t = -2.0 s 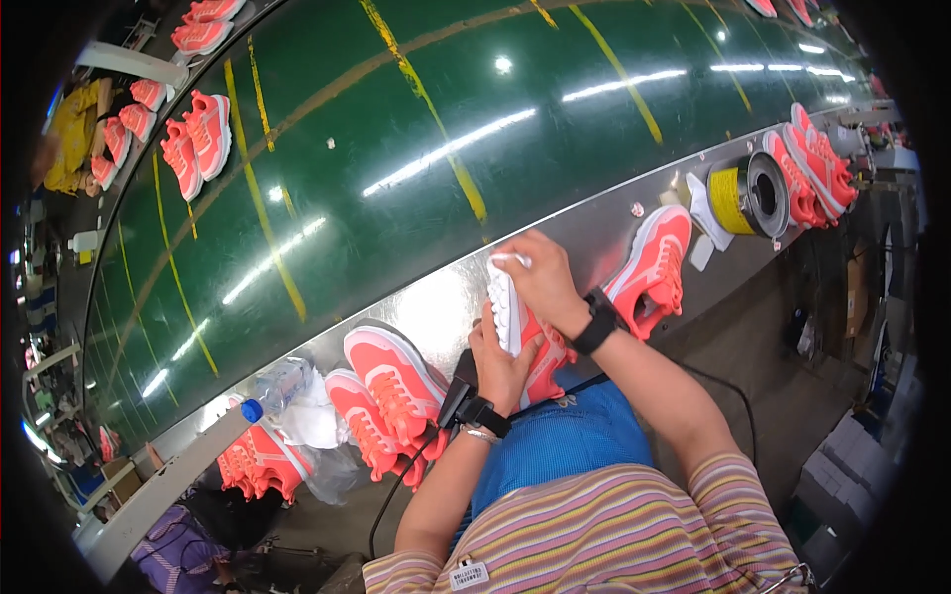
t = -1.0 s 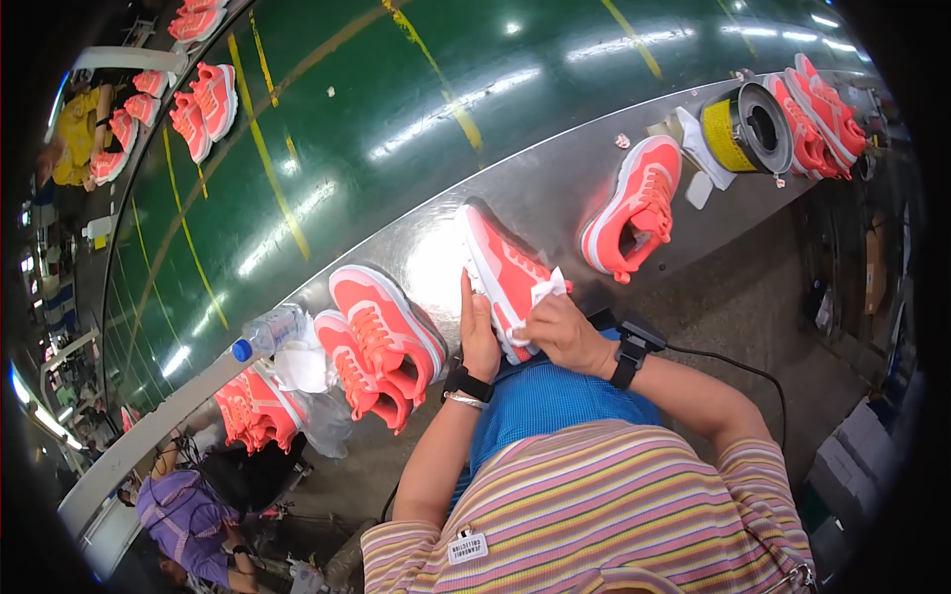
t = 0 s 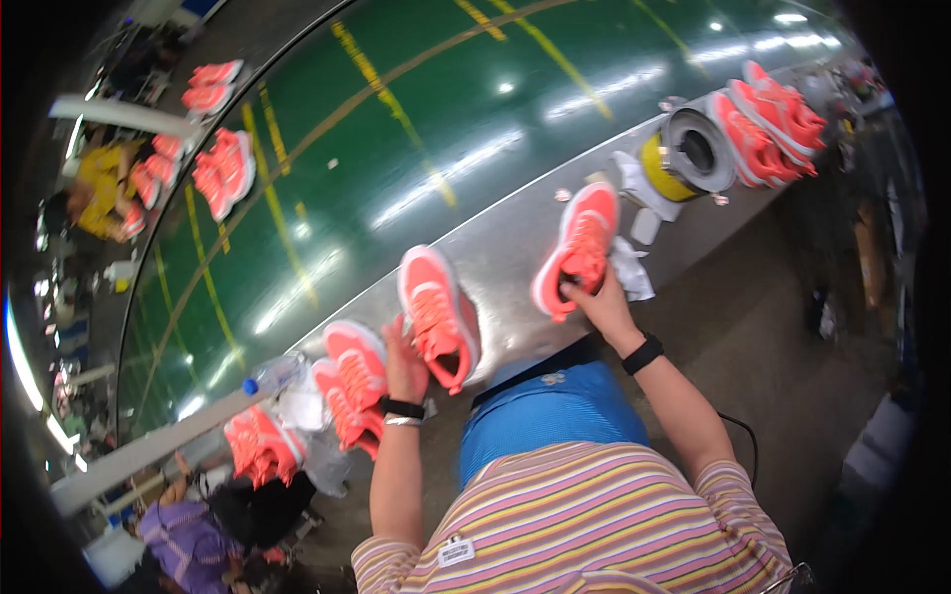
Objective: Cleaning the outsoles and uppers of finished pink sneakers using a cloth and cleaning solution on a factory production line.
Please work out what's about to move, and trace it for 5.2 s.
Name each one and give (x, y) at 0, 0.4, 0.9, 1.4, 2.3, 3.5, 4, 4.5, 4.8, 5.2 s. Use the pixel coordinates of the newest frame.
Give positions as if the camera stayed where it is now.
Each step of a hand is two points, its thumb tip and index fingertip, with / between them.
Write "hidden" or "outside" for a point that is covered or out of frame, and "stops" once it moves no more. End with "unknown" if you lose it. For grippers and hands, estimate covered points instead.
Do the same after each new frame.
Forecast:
pink sneaker with white sole: (435, 315) (437, 314) (461, 300) (464, 304) (448, 325) (435, 316) (449, 319) (451, 329) (437, 324) (414, 321)
pink sneaker with white sole: (580, 249) (543, 269) (535, 273) (529, 283) (548, 291) (530, 289) (508, 292) (523, 301) (516, 285) (512, 272)
left hand: (383, 328)/(405, 314) (464, 345)/(416, 307) (451, 337)/(450, 312) (449, 345)/(452, 326) (434, 355)/(433, 325) (447, 361)/(426, 331) (436, 339)/(414, 319) (423, 327)/(437, 324) (402, 315)/(424, 314) (382, 307)/(408, 300)
right hand: (566, 287)/(589, 254) (568, 302)/(561, 277) (564, 288)/(549, 273) (561, 298)/(544, 281) (582, 291)/(561, 274) (564, 319)/(566, 270) (540, 297)/(536, 263) (550, 281)/(539, 274) (539, 262)/(528, 263) (534, 248)/(525, 249)

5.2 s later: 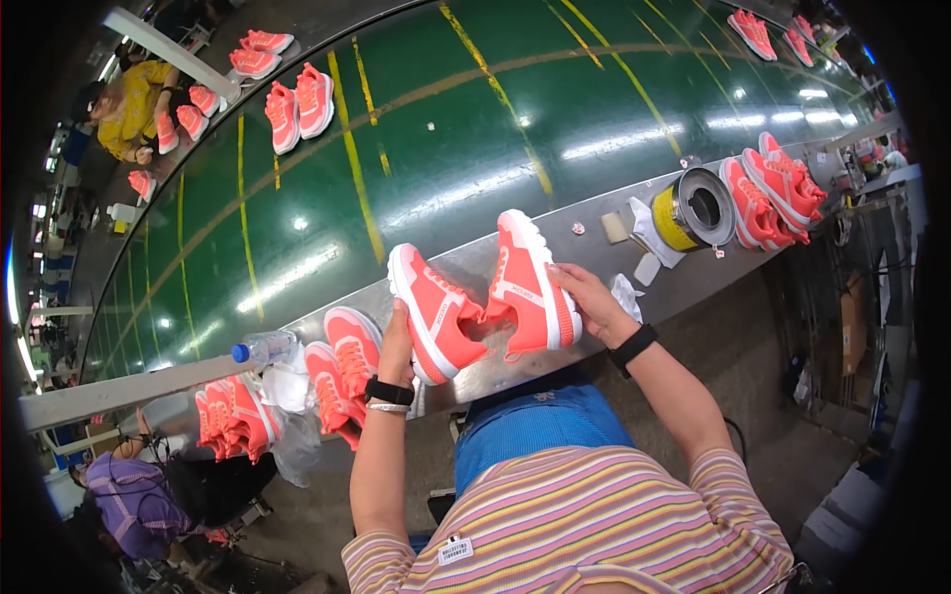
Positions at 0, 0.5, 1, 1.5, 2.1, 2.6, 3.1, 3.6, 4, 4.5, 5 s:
pink sneaker with white sole: (431, 315) (436, 303) (432, 283) (436, 312) (463, 312) stops
pink sneaker with white sole: (532, 285) (514, 283) (500, 283) (530, 280) (576, 340) (621, 347) (605, 342) (621, 317) (627, 318) (613, 336) (585, 336)
white cleaning cloth: (626, 297) (626, 297) (626, 297) (626, 297) (628, 299) (593, 366) (582, 324) (591, 300) (594, 328) (615, 354) (651, 369)
left hand: (397, 297)/(421, 297) (394, 290)/(421, 288) (394, 293)/(420, 276) (412, 314)/(429, 308) (525, 364)/(500, 307) (573, 403)/(555, 328) (567, 413)/(554, 336) (581, 403)/(569, 320) (604, 384)/(583, 317) (591, 394)/(569, 326) (582, 383)/(581, 321)
right hand: (554, 268)/(543, 269) (560, 251)/(540, 253) (551, 246)/(518, 246) (560, 275)/(532, 270) (594, 328)/(603, 295) (588, 372)/(585, 361) (570, 322)/(568, 318) (588, 303)/(587, 294) (581, 330)/(587, 318) (625, 329)/(612, 327) (641, 353)/(630, 351)

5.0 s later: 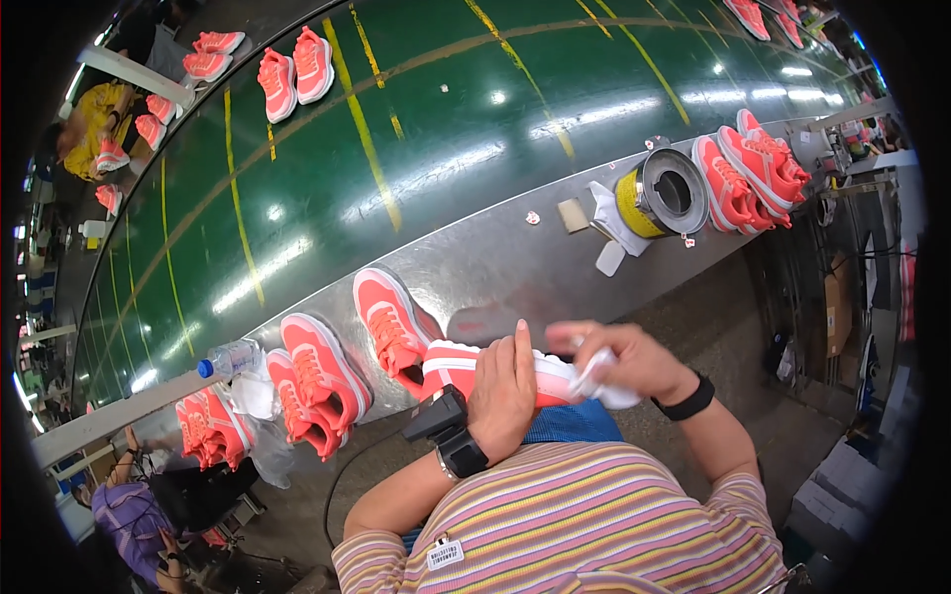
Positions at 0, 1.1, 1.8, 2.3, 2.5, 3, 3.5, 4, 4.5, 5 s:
pink sneaker with white sole: (392, 327) (392, 327) (403, 318) (621, 58) (621, 56) (592, 49) stops
pink sneaker with white sole: (498, 374) (466, 316) (448, 289) (652, 49) (660, 55) (633, 58) stops
pink sneaker with white sole: (300, 401) (300, 401) (300, 401) (300, 401) (300, 401) (319, 393) (351, 362) (369, 343) (370, 395) (370, 414)
pink sneaker with white sole: (325, 371) (325, 371) (325, 371) (325, 371) (325, 371) (322, 367) (398, 327) (413, 291) stops
white cleaning cloth: (600, 380) (532, 270) (546, 268) (546, 268) (546, 268) (546, 268) (546, 268) (532, 265) (461, 363) (363, 365)
left hand: (533, 387)/(525, 327) (471, 269)/(419, 268) (422, 351)/(431, 342) (388, 387)/(368, 375) (369, 444)/(343, 430) (338, 418)/(322, 407) (361, 383)/(361, 365) (379, 387)/(350, 357) (364, 399)/(343, 368) (380, 420)/(365, 388)
right hand: (589, 364)/(578, 360) (536, 270)/(536, 249) (471, 346)/(451, 337) (661, 88)/(648, 67) (649, 84)/(640, 63) (379, 378)/(368, 330) (435, 326)/(427, 314) (513, 297)/(517, 265) (454, 344)/(447, 331) (367, 369)/(363, 367)

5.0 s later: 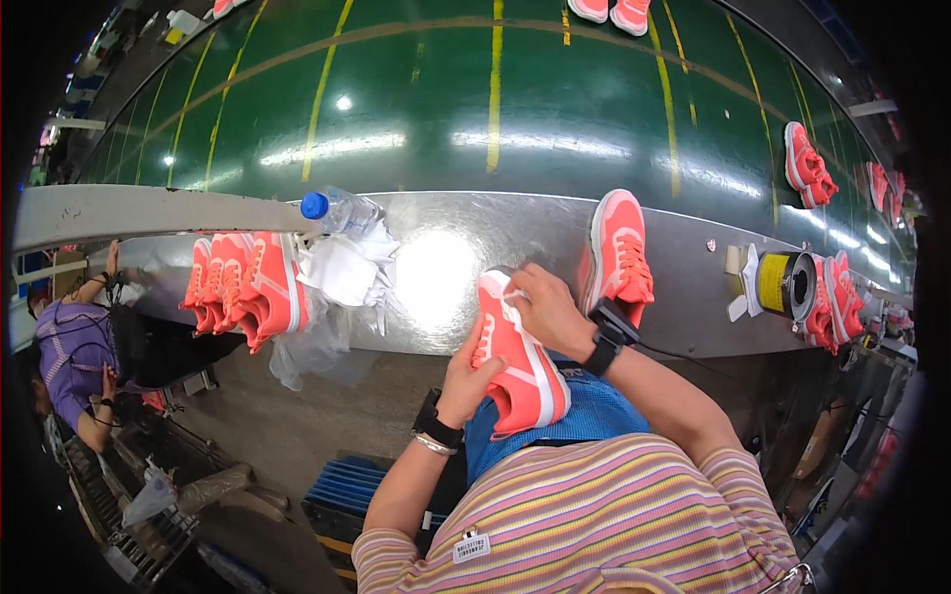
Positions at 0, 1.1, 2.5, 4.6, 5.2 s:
pink sneaker with white sole: (517, 356) (519, 352) (488, 296) (504, 332) (499, 330)
white cleaning cloth: (514, 297) (548, 356) (491, 214) (525, 303) (519, 297)
clear plastic bottle with blue cap: (342, 211) (342, 211) (395, 219) (346, 217) (346, 217)
left hand: (503, 364)/(486, 321) (513, 366)/(488, 319) (405, 232)/(402, 174) (484, 345)/(459, 293) (493, 352)/(467, 296)
right hand: (518, 304)/(516, 300) (552, 347)/(548, 342) (489, 214)/(482, 192) (522, 308)/(520, 288) (516, 300)/(511, 287)

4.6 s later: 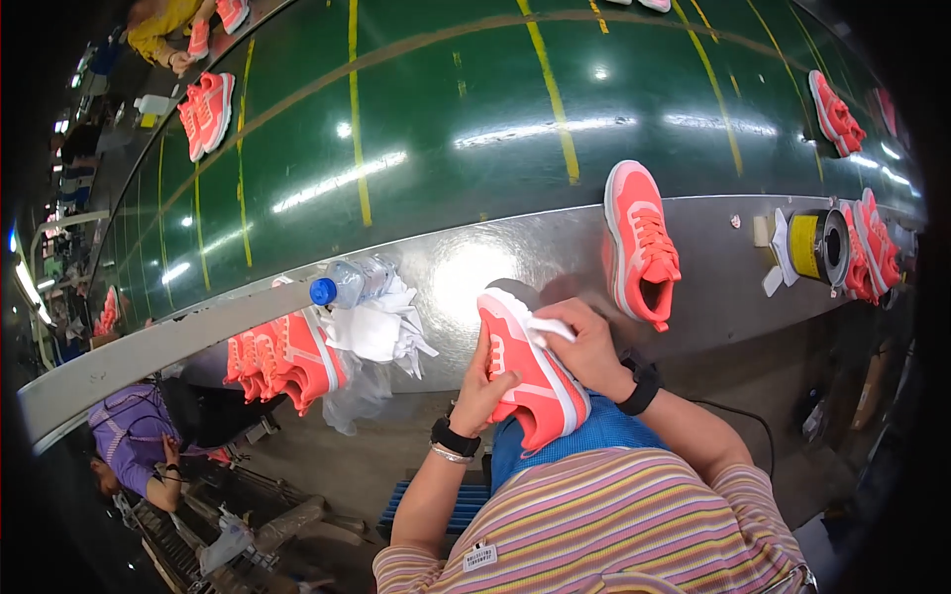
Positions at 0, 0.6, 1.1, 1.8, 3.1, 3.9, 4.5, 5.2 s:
pink sneaker with white sole: (528, 371) (528, 371) (526, 371) (528, 370) (518, 316) (537, 269) (553, 274) (536, 288)
pink sneaker with white sole: (640, 244) (640, 244) (640, 244) (640, 244) (640, 244) (640, 244) (654, 270) (653, 305)
white cleaning cloth: (548, 328) (542, 321) (527, 311) (562, 373) (596, 347) (716, 286) stops
left hand: (516, 375)/(484, 324) (526, 380)/(492, 325) (528, 383)/(496, 326) (522, 377)/(492, 324) (477, 304)/(486, 299) (562, 284)/(507, 231) (543, 322)/(541, 296) (631, 331)/(601, 284)
right hand: (546, 333)/(540, 315) (539, 325)/(532, 314) (531, 313)/(519, 302) (562, 375)/(547, 369) (588, 347)/(587, 335) (693, 283)/(714, 251) (656, 302)/(649, 277) (652, 338)/(641, 310)

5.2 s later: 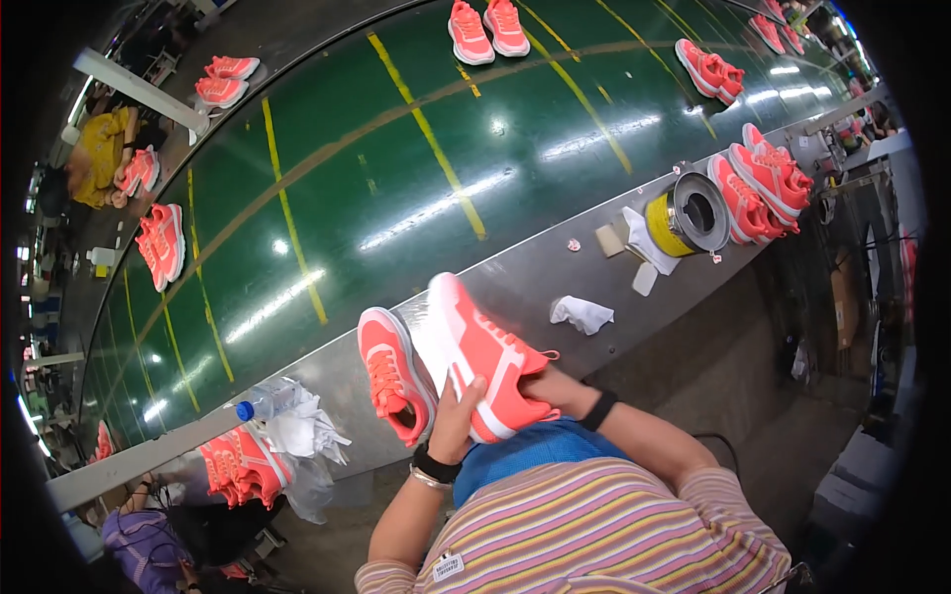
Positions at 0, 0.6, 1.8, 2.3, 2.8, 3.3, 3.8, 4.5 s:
pink sneaker with white sole: (484, 361) (517, 383) (509, 385) (512, 384) (517, 392) (518, 399) (477, 372) (453, 409)
white cleaning cloth: (581, 313) (502, 340) (494, 356) (504, 317) (497, 330) (532, 324) (519, 309) (468, 303)
left hand: (474, 388)/(449, 354) (516, 401)/(491, 376) (514, 413)/(494, 384) (516, 417)/(493, 387) (517, 434)/(487, 391) (518, 448)/(487, 398) (471, 411)/(488, 373) (426, 408)/(501, 388)
right hand: (512, 385)/(498, 363) (498, 340)/(492, 333) (493, 359)/(486, 355) (492, 319)/(493, 317) (490, 327)/(479, 323) (524, 312)/(510, 311) (512, 295)/(502, 297) (456, 300)/(457, 299)

